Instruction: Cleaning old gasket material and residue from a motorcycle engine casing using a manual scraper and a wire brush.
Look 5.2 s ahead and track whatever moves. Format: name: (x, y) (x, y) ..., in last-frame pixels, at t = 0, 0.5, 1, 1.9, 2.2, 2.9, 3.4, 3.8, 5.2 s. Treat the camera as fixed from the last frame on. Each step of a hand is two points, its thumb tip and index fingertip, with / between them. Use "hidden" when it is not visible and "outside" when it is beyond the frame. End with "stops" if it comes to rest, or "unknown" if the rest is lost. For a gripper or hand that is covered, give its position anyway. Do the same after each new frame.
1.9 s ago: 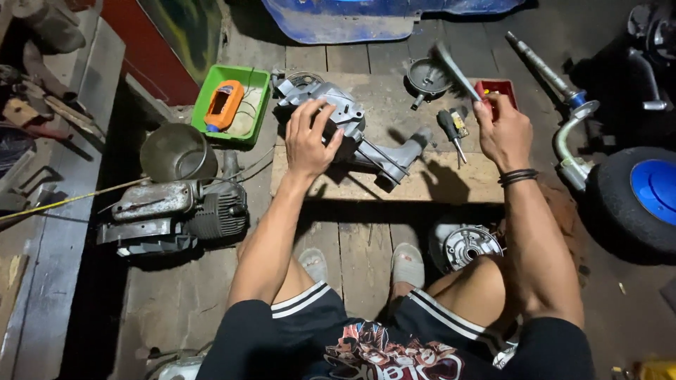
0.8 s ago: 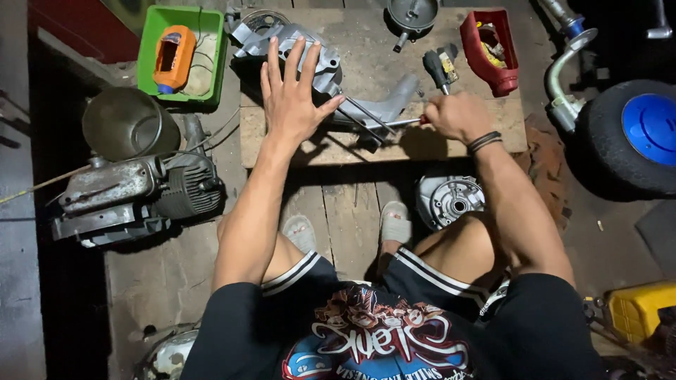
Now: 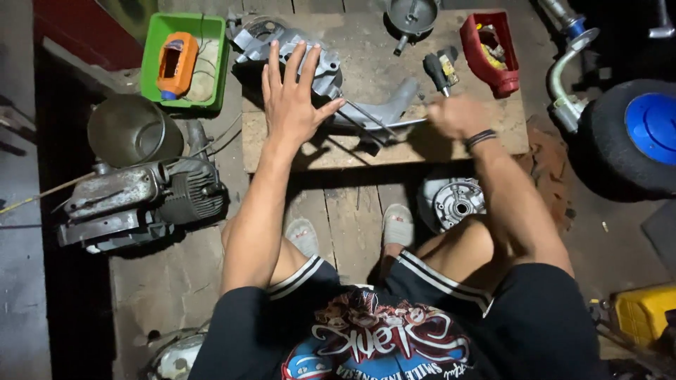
wire brush with red handle: (404, 125) (389, 121) (381, 125) (377, 126) (413, 100) (395, 111) (422, 100) (419, 101) (396, 124)
right hand: (435, 110)/(450, 121) (425, 100)/(428, 100) (410, 94)/(427, 96) (402, 93)/(417, 95) (445, 69)/(455, 74) (426, 84)/(427, 84) (454, 67)/(471, 77) (455, 64)/(470, 72) (418, 158)/(415, 134)

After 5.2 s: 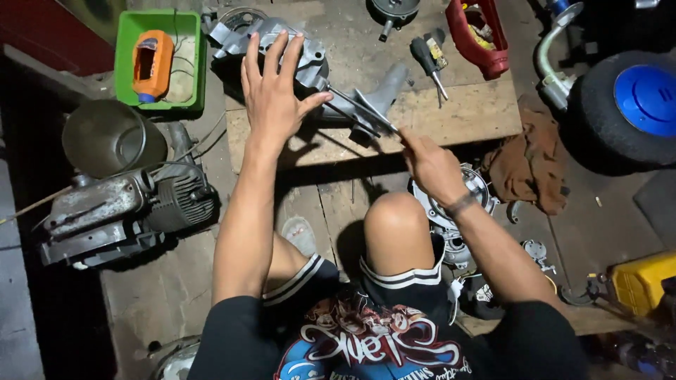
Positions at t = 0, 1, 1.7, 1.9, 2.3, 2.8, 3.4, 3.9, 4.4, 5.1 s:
wire brush with red handle: (382, 118) (380, 115) (354, 87) (379, 116) (359, 105) (364, 114) (382, 123) (372, 119) (378, 122) (365, 96)
right hand: (406, 152)/(402, 128) (403, 152)/(401, 130) (374, 125)/(374, 101) (399, 155)/(401, 133) (379, 141)/(377, 122) (389, 151)/(386, 126) (406, 158)/(402, 134) (405, 160)/(398, 134) (405, 158)/(400, 135) (385, 133)/(386, 108)

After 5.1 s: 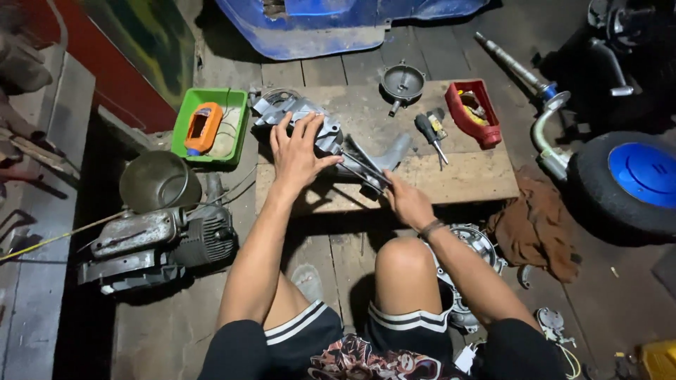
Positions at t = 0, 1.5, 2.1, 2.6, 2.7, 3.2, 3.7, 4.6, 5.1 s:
right hand: (388, 194)/(388, 173) (395, 195)/(395, 178) (393, 193)/(392, 177) (397, 201)/(395, 183) (388, 193)/(388, 177) (387, 193)/(385, 176) (394, 198)/(392, 178) (390, 206)/(392, 188) (389, 202)/(394, 185)

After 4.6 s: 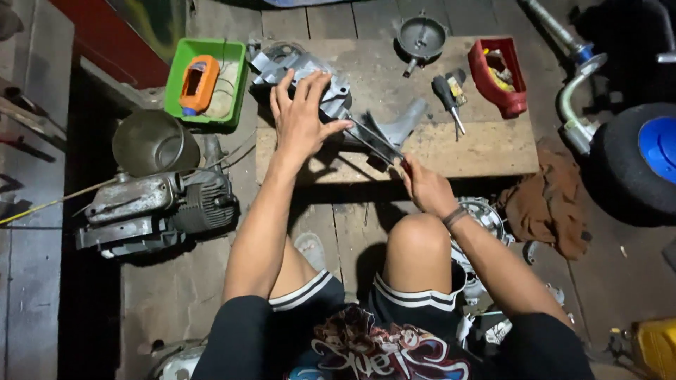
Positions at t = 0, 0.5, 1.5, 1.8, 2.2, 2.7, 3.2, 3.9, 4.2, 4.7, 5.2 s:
wire brush with red handle: (387, 141) (391, 138) (389, 121) (394, 121) (404, 152) (390, 140) (378, 125) (396, 102) (418, 67) (413, 78) (411, 109)
left hand: (353, 127)/(329, 76) (350, 129)/(331, 78) (352, 128)/(330, 77) (351, 129)/(330, 76) (352, 129)/(329, 77) (352, 127)/(330, 73) (353, 129)/(330, 75) (352, 119)/(333, 67) (349, 117)/(333, 70) (375, 126)/(364, 122) (369, 133)/(367, 125)
right hand: (404, 175)/(408, 156) (404, 171)/(410, 153) (406, 156)/(409, 136) (411, 157)/(414, 135) (430, 183)/(427, 160) (417, 171)/(415, 148) (397, 159)/(398, 139) (422, 134)/(421, 120) (436, 104)/(441, 81) (437, 116)/(440, 94) (436, 131)/(441, 120)

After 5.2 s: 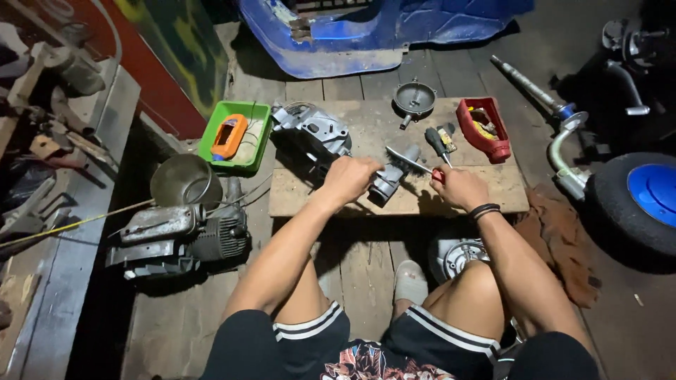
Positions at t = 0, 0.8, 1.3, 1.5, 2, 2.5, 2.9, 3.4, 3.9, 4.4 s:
wire brush with red handle: (413, 164) (420, 159) (420, 158) (422, 158) (423, 157) (481, 102) (438, 108) (416, 120) (409, 130) (411, 130)
left hand: (374, 182)/(373, 175) (386, 185)/(380, 174) (388, 176)/(381, 172) (392, 170)/(384, 168) (386, 175)/(382, 171) (363, 120)/(354, 144) (337, 107)/(331, 128) (337, 108)/(334, 125) (331, 105)/(330, 125) (338, 104)/(338, 126)
right hand: (436, 183)/(441, 174) (436, 181)/(444, 177) (439, 180)/(447, 175) (438, 181)/(447, 176) (439, 180)/(449, 177) (456, 130)/(459, 136) (441, 147)/(448, 144) (431, 155)/(441, 141) (431, 161)/(437, 149) (428, 162)/(432, 149)

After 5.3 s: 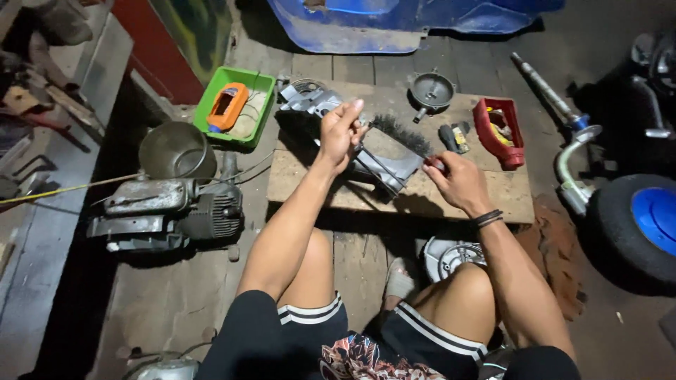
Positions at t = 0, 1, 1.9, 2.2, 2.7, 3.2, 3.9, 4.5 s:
wire brush with red handle: (408, 142) (420, 137) (426, 142) (426, 142) (428, 140) (447, 135) (474, 134) (452, 140)
left hand: (358, 102)/(354, 118) (360, 104)/(356, 121) (372, 111)/(368, 122) (375, 113)/(373, 121) (380, 115)/(375, 126) (382, 132)/(374, 139) (387, 155)/(382, 149) (388, 175)/(387, 161)
right hand: (428, 170)/(437, 163) (440, 169)/(444, 157) (449, 173)/(454, 160) (450, 174)/(454, 160) (451, 173)/(456, 159) (457, 168)/(464, 156) (469, 158)/(479, 168) (458, 164)/(467, 158)

